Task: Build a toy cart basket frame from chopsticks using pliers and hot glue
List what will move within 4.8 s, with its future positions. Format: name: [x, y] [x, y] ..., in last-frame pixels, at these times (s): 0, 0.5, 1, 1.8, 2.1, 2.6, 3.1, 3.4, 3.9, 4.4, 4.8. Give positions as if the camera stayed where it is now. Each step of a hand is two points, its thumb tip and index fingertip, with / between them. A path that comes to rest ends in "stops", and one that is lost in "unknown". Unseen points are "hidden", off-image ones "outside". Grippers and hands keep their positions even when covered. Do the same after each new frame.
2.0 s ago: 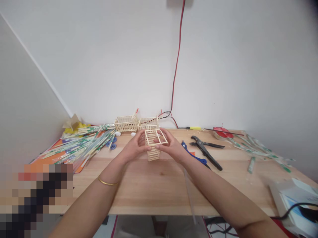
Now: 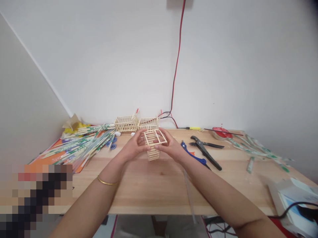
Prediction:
left hand: [151, 149]/[149, 131] [151, 148]/[149, 130] [149, 152]/[146, 125] [147, 140]/[148, 130] [148, 139]/[150, 131] [148, 140]/[149, 129] [148, 140]/[148, 128] [146, 138]/[147, 128] [151, 147]/[150, 133] [150, 153]/[150, 135] [150, 151]/[151, 136]
right hand: [156, 147]/[158, 128] [156, 147]/[159, 126] [159, 144]/[160, 128] [166, 150]/[166, 132] [164, 146]/[164, 134] [164, 145]/[164, 134] [164, 145]/[164, 133] [165, 144]/[164, 132] [166, 143]/[163, 140] [167, 139]/[166, 136] [161, 149]/[162, 139]

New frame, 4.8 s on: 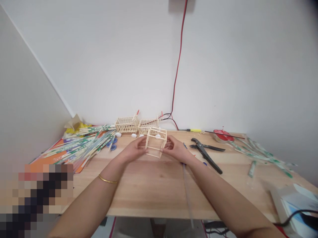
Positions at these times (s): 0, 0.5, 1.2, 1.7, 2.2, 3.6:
chopstick basket frame: [156, 142] [149, 149] [150, 155] stops
left hand: [150, 153]/[151, 138] [143, 144]/[145, 143] [144, 144]/[146, 144] [137, 135]/[137, 141] [136, 136]/[137, 139] unknown
right hand: [161, 151]/[162, 141] [175, 162]/[172, 156] [165, 168]/[160, 140] [165, 174]/[161, 139] [165, 170]/[162, 138] [176, 141]/[174, 143]

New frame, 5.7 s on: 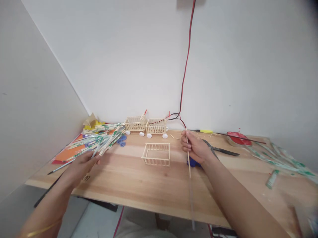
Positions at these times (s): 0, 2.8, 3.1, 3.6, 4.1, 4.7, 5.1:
bunch of bare wooden chopsticks: [188, 155] [169, 173] [169, 176] [179, 163] [169, 163] [160, 140] [156, 153]
left hand: [103, 155]/[99, 162] [169, 192]/[176, 185] [169, 191]/[176, 193] [170, 189]/[173, 196] [150, 166]/[149, 175] [144, 142]/[144, 149] [144, 149]/[140, 155]

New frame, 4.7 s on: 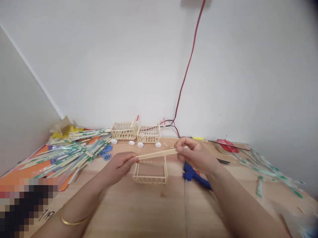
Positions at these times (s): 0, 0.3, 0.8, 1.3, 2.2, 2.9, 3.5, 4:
bunch of bare wooden chopsticks: [157, 155] [153, 173] [151, 188] [138, 189] [145, 201] [138, 192] stops
left hand: [137, 158]/[137, 166] [137, 167]/[131, 176] [135, 159]/[139, 150] [145, 185]/[147, 190] [150, 196]/[153, 198] [142, 185]/[145, 185] [141, 184]/[145, 183] [141, 182]/[145, 181]
right hand: [176, 149]/[177, 152] [172, 180]/[175, 187] [153, 195]/[151, 214] [149, 223]/outside [147, 161]/[148, 165] [143, 152]/[148, 158] [143, 154]/[140, 158] [145, 156]/[139, 158]

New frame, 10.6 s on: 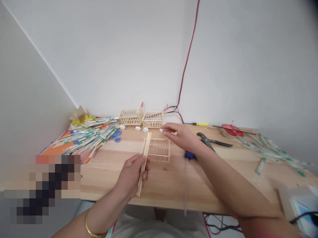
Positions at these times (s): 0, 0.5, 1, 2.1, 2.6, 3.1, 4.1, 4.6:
chopstick basket frame: [156, 151] [156, 151] [150, 145] [147, 135] stops
bunch of bare wooden chopsticks: [144, 162] [166, 166] [166, 164] [168, 156] [158, 147] [159, 148] [160, 149] [163, 152]
black cutting pliers: [209, 142] [209, 142] [209, 142] hidden [184, 143] [174, 155] [173, 156] [176, 158]
left hand: [148, 157]/[150, 161] [170, 168]/[170, 175] [168, 166]/[170, 173] [169, 157]/[170, 160] [161, 145]/[164, 152] [161, 148]/[165, 155] [163, 151]/[163, 156] [165, 153]/[166, 158]
right hand: [165, 133]/[160, 129] [176, 171]/[173, 168] [166, 167]/[164, 165] unknown

